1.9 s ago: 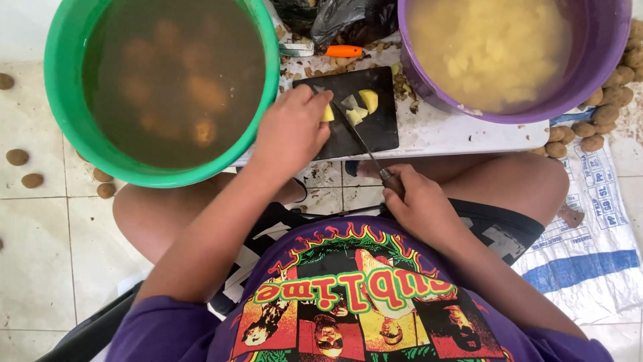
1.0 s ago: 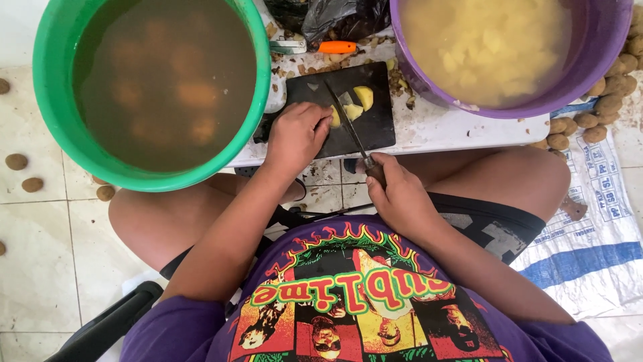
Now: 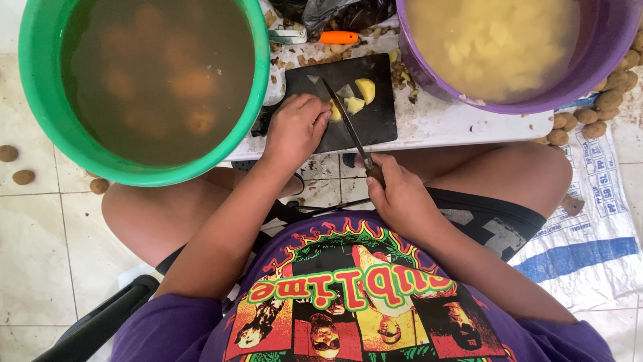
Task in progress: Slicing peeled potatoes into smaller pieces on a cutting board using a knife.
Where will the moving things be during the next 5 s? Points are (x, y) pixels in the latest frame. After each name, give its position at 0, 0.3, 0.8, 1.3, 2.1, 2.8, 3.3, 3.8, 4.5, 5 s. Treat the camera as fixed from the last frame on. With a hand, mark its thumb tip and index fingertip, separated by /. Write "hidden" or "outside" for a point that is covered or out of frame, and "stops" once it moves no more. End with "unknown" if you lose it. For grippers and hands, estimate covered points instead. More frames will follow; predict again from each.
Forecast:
kitchen knife with dark handle: (355, 136) (365, 155) (375, 152) (358, 140) (358, 144) (368, 159) (374, 154) (366, 151) stops
right hand: (369, 178)/(372, 158) (380, 195)/(382, 178) (394, 200)/(397, 183) (376, 185)/(378, 163) (376, 190)/(378, 168) (387, 203)/(392, 187) (395, 204)/(400, 187) (386, 196)/(388, 175) (386, 196)/(388, 175) (382, 198)/(386, 181)

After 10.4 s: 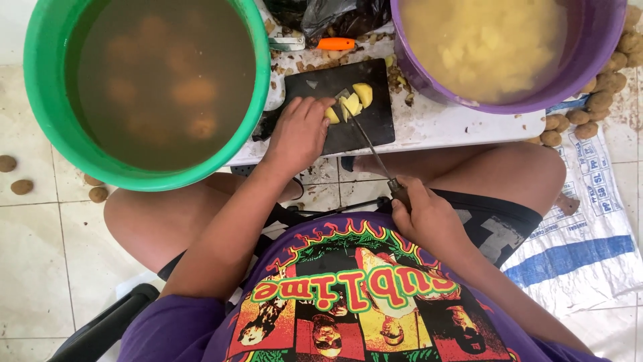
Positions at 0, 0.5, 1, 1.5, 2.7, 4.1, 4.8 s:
kitchen knife with dark handle: (375, 154) (361, 154) (362, 156) (362, 156) (366, 160) (363, 150) (361, 151)
left hand: (328, 119)/(333, 105) (326, 121)/(325, 114) (326, 120)/(325, 115) (325, 120)/(325, 116) (328, 119)/(331, 112) (327, 121)/(326, 115) (325, 121)/(326, 116)
right hand: (396, 202)/(399, 181) (381, 197)/(384, 181) (382, 198)/(385, 183) (382, 197)/(386, 182) (386, 201)/(392, 189) (383, 197)/(385, 174) (382, 197)/(384, 179)

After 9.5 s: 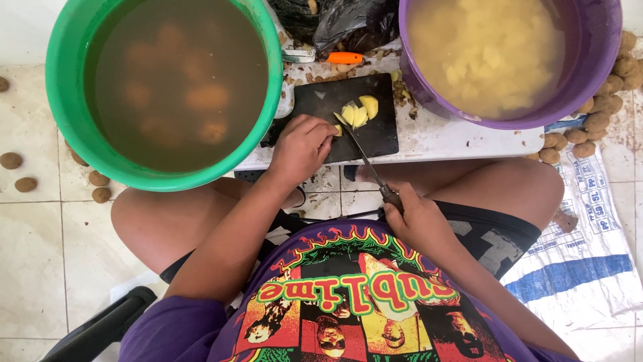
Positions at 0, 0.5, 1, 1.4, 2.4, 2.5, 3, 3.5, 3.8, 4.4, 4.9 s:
peeled potato chunk: (337, 130) (336, 132) (340, 145) (322, 128) stops
left hand: (329, 136)/(336, 133) (329, 141)/(337, 132) (338, 156)/(337, 152) (325, 137)/(321, 125) (322, 135)/(322, 132) (322, 134)/(321, 133) (323, 133)/(321, 131) (324, 135)/(321, 132) (324, 134)/(322, 132) (324, 137)/(326, 122) (324, 136)/(324, 123)

